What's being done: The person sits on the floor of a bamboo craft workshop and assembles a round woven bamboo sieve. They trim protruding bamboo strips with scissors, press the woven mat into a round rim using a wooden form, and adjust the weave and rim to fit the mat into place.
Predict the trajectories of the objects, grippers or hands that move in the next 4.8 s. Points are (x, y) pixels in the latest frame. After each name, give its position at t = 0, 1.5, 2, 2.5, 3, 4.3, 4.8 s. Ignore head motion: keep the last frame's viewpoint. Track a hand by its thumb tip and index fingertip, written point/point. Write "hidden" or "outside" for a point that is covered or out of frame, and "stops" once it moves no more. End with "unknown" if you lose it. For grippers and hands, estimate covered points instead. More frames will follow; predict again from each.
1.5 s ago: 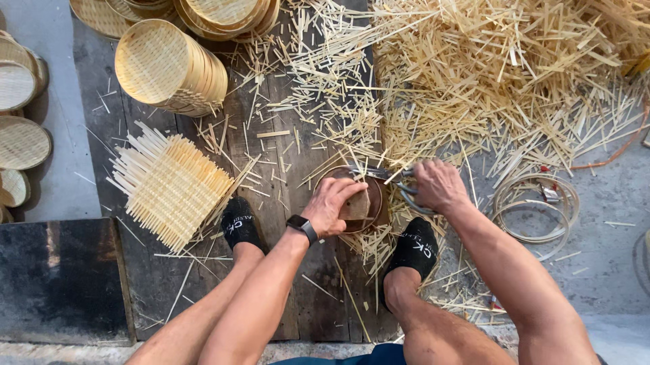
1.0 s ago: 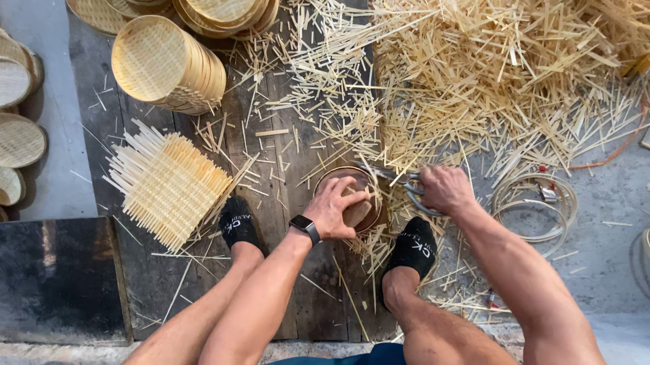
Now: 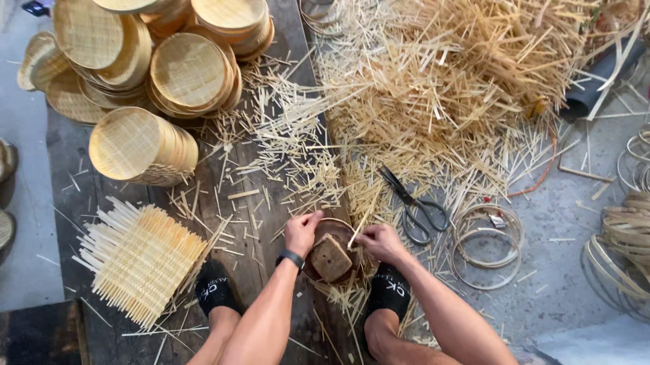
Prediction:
round wooden form with block handle: (331, 254) (354, 237) (385, 252) (383, 263) (393, 263) (339, 227) (339, 227)
round woven bamboo sieve: (329, 248) (327, 234) (300, 244) (278, 201) (128, 140) (123, 141) (123, 141)
square woven bamboo mat: (142, 264) (142, 264) (142, 264) (142, 264) (142, 264) (142, 264) (129, 256)
left hand: (319, 217)/(313, 214) (325, 247)/(320, 234) (279, 226)/(278, 226) (292, 235)/(297, 227) (176, 162)/(177, 159) (276, 231)/(267, 215) (177, 250)/(180, 252)
right hand: (362, 234)/(364, 240) (344, 250)/(360, 225) (400, 249)/(384, 246) (396, 257)/(384, 245) (408, 258)/(396, 252) (377, 233)/(370, 230) (390, 238)/(385, 240)

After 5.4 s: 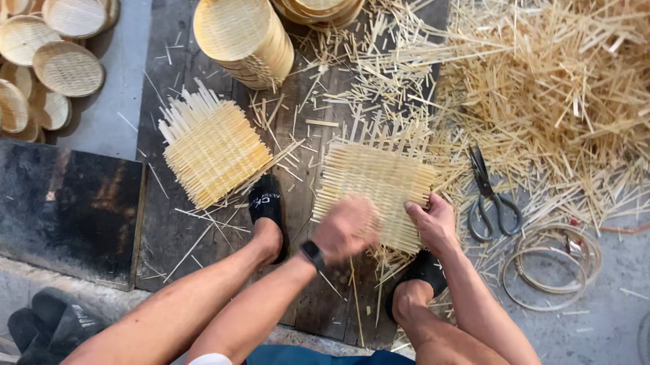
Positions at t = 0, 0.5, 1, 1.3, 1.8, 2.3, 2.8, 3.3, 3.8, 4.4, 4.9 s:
thin bamboo rim hoop: (543, 280) (543, 280) (543, 280) (529, 269) (471, 259) (400, 254) (383, 249) (382, 226) (371, 193) stops
left hand: (367, 227)/(365, 205) (322, 190)/(320, 182) (266, 165)/(253, 154) (281, 148)/(269, 134) (387, 154)/(403, 156) (378, 137)/(382, 150) (370, 146)/(355, 164) (356, 152)/(352, 169) (342, 171)/(338, 166) (343, 170)/(338, 168) (348, 171)/(344, 167)
right hand: (406, 204)/(409, 193) (392, 200)/(400, 194) (526, 266)/(544, 260) (522, 237)/(524, 230) (483, 168)/(466, 164) (482, 151)/(453, 161) (444, 162)/(445, 190) (440, 165)/(436, 190) (410, 183)/(416, 178) (411, 177)/(415, 173) (416, 174)/(421, 171)

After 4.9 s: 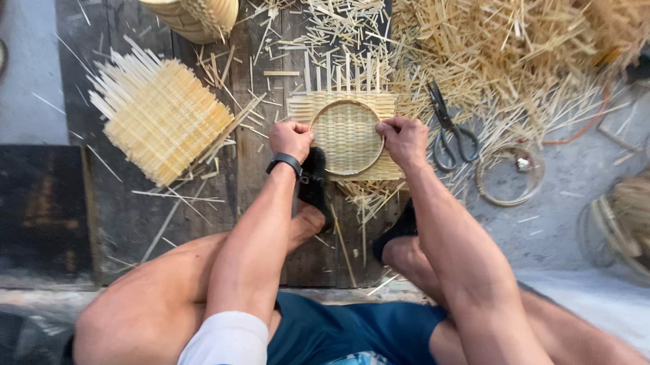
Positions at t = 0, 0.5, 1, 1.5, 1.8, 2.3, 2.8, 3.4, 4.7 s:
large black scissors: (447, 125) (447, 125) (447, 125) (447, 125) (447, 125) (447, 125) (439, 139) (420, 146) (405, 143)
round wooden form with block handle: hidden hidden hidden hidden hidden (333, 146) (332, 161) (336, 155) (346, 158)
square woven bamboo mat: (344, 135) (343, 128) (347, 118) (344, 121) (348, 134) (355, 159) (359, 139) (358, 136) (365, 137)
thin bamboo rim hoop: (346, 138) (345, 145) (358, 156) (348, 165) (345, 159) hidden hidden hidden hidden
left hand: (311, 133)/(308, 131) (312, 140)/(307, 135) (347, 120)/(348, 118) (343, 122)/(340, 130) (340, 121)/(334, 117) (329, 173)/(337, 170) (352, 181)/(323, 134) (348, 181)/(328, 136) (345, 182)/(351, 142)
right hand: (379, 125)/(383, 122) (374, 136)/(378, 123) (335, 185)/(333, 150) (356, 127)/(354, 125) (380, 103)/(370, 105) (440, 154)/(445, 146) (430, 175)/(442, 162) (378, 181)/(381, 182) (410, 164)/(419, 155)

